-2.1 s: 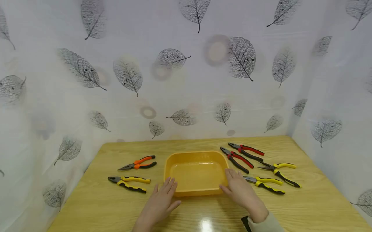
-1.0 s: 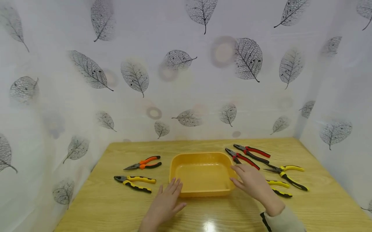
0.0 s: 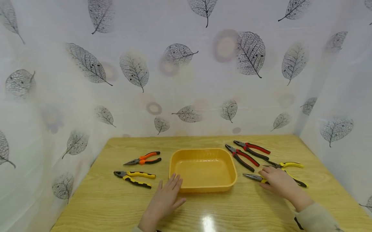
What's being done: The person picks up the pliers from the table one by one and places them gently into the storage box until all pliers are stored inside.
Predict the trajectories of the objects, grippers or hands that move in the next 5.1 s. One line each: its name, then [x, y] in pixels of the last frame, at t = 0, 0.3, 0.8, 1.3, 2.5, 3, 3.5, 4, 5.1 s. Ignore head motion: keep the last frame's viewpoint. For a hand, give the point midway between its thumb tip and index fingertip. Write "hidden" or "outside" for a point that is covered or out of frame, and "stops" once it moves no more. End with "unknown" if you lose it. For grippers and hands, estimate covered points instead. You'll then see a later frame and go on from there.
yellow long-nose pliers with silver jaws: [262, 180] [262, 179] [262, 180] [261, 180] [261, 172] [259, 172] [252, 170] [240, 166] [211, 168]
right hand: [259, 181] [263, 183] [265, 185] [265, 185] [264, 176] [261, 174] [255, 171] [247, 167] [218, 170]

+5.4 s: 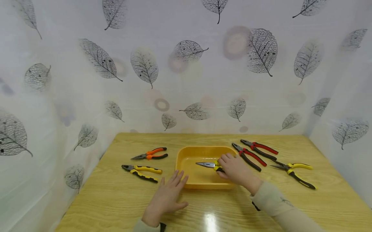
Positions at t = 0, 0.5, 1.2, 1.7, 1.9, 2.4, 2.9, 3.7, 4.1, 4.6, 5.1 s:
yellow long-nose pliers with silver jaws: [217, 166] [214, 169] [209, 173] [208, 175] [208, 175] [208, 176] stops
right hand: [219, 170] [215, 172] [211, 175] [210, 177] [210, 178] [209, 179] [210, 179] [209, 179] [209, 180] [209, 180] [209, 177]

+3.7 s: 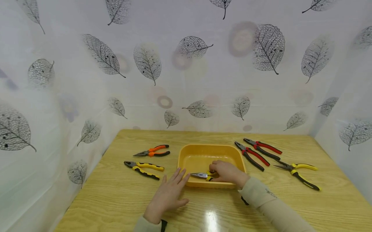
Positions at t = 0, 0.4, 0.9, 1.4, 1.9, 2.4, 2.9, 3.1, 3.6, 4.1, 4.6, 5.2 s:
right hand: [211, 178] [212, 179] [212, 179] [211, 176] [213, 169] [226, 167] [237, 167] [241, 168] [248, 169] [263, 168] [270, 169] [281, 169]

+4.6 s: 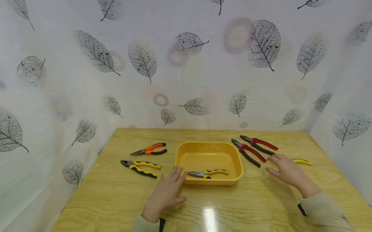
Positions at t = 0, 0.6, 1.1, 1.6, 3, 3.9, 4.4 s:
yellow and black long-nose pliers with dark jaws: [296, 162] [296, 162] [290, 164] [291, 164] [290, 166] [290, 171] [288, 166]
right hand: [267, 165] [277, 165] [285, 164] [287, 165] [288, 168] [289, 173] [287, 168]

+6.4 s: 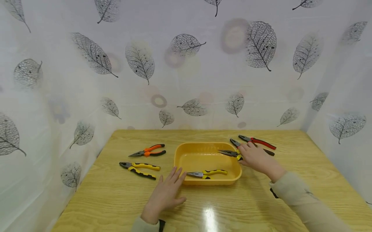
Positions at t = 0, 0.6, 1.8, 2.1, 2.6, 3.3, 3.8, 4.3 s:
yellow and black long-nose pliers with dark jaws: [239, 155] [224, 157] [212, 160] [211, 161] stops
right hand: [240, 159] [225, 160] [213, 164] [212, 165] [210, 165] stops

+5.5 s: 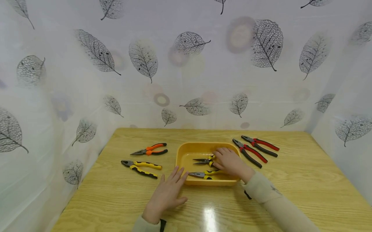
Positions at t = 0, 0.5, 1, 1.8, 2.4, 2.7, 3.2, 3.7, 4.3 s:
right hand: [213, 159] [215, 159] [220, 157] [236, 149] [244, 144] [245, 146] [244, 149] [246, 150] [247, 152]

